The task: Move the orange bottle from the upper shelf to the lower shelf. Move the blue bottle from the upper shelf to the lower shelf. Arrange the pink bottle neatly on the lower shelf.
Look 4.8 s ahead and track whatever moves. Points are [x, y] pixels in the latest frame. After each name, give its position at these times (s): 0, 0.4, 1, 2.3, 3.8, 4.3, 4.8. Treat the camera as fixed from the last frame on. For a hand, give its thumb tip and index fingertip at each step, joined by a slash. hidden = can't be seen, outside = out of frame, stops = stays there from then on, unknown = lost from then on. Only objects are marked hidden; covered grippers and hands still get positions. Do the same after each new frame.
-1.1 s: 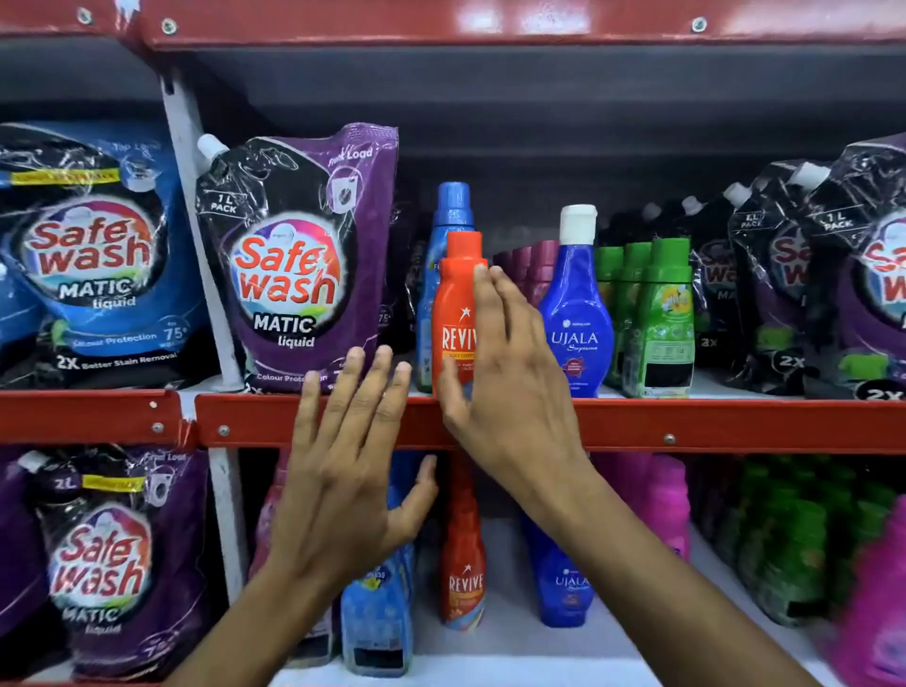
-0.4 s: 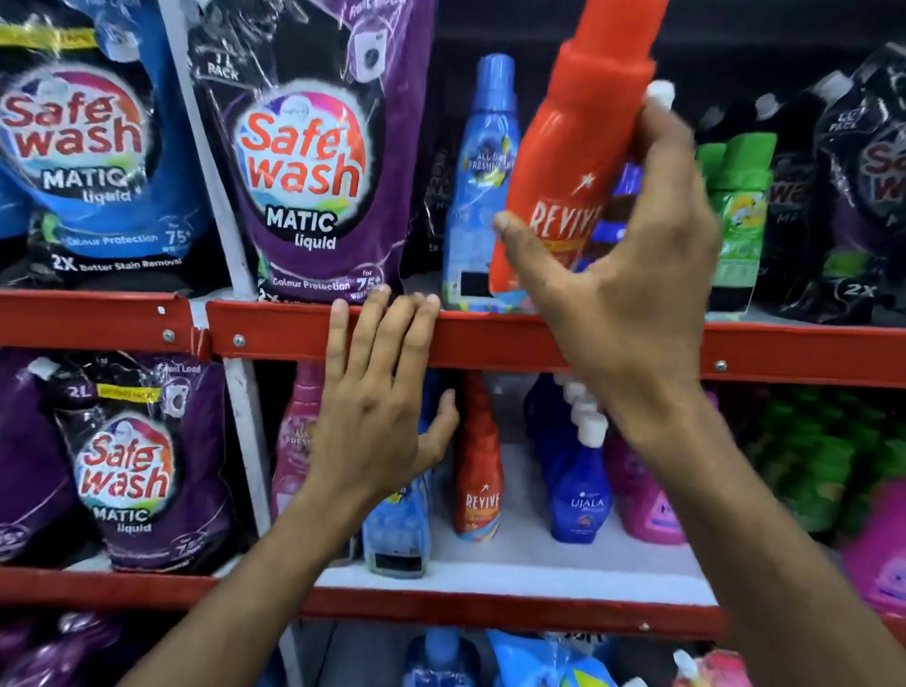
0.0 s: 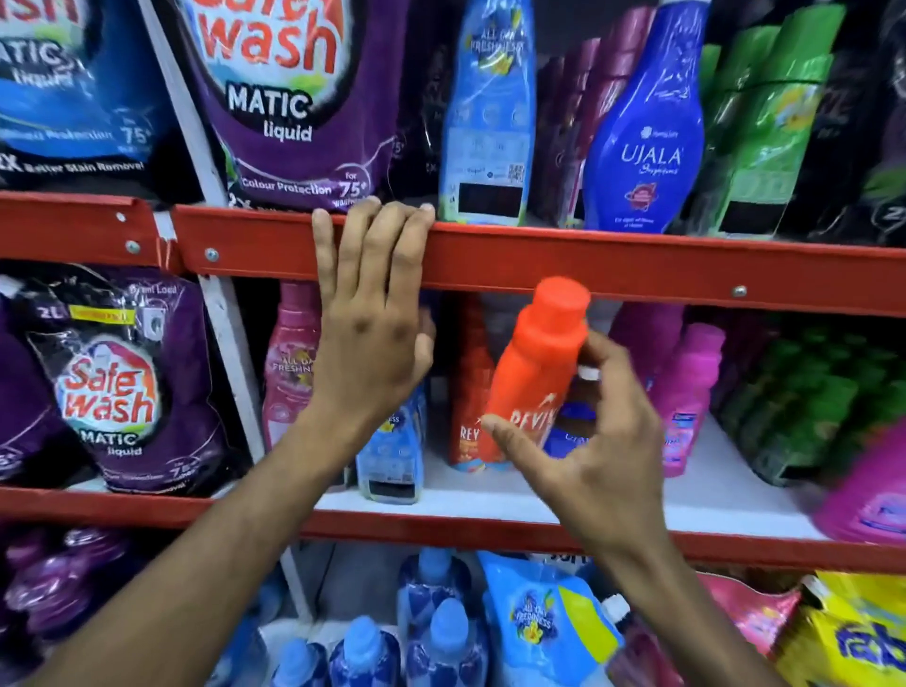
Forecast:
orange Revive bottle: [535, 375] [479, 447] stops
blue Ujala bottle with white cap: [648, 135] [648, 135] [648, 135] [829, 62] [587, 448] stops
pink Vanish bottle: [872, 493] [872, 493] [872, 493] [872, 493] [872, 493] [872, 493] [860, 444]
left hand: [411, 306]/[407, 204] [404, 305]/[407, 205] [425, 310]/[409, 203] [548, 309]/[550, 204] [637, 462]/[637, 362] [659, 607]/[661, 516] [644, 604]/[647, 519]
right hand: [486, 416]/[561, 331] [450, 475]/[498, 423] [503, 420]/[540, 366] [727, 121]/outside [634, 484]/[680, 441] [828, 499]/outside [791, 482]/[883, 473]

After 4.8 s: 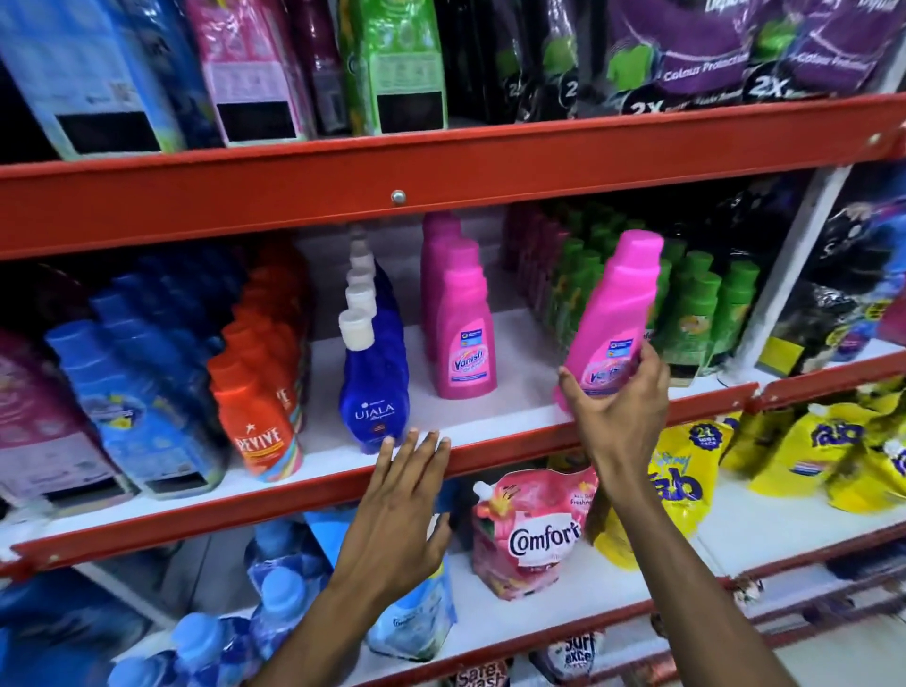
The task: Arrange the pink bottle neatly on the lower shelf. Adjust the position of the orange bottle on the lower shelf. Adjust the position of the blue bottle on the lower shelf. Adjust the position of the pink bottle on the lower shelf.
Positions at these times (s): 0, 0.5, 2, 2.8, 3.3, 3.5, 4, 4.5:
pink Vanish bottle: [613, 323] [478, 346] stops
left hand: [447, 518]/[444, 440] [441, 514]/[437, 437] [256, 467]/[247, 440] [303, 461]/[300, 442] [356, 435]/[345, 415] [356, 433]/[346, 412] [359, 434]/[348, 414] [417, 430]/[414, 414]
right hand: [562, 372]/[633, 345] [443, 395]/[506, 366] [288, 465]/[285, 441] [385, 456]/[369, 441] [406, 420]/[401, 391] [408, 420]/[403, 393] [409, 420]/[408, 397] [494, 427]/[497, 426]

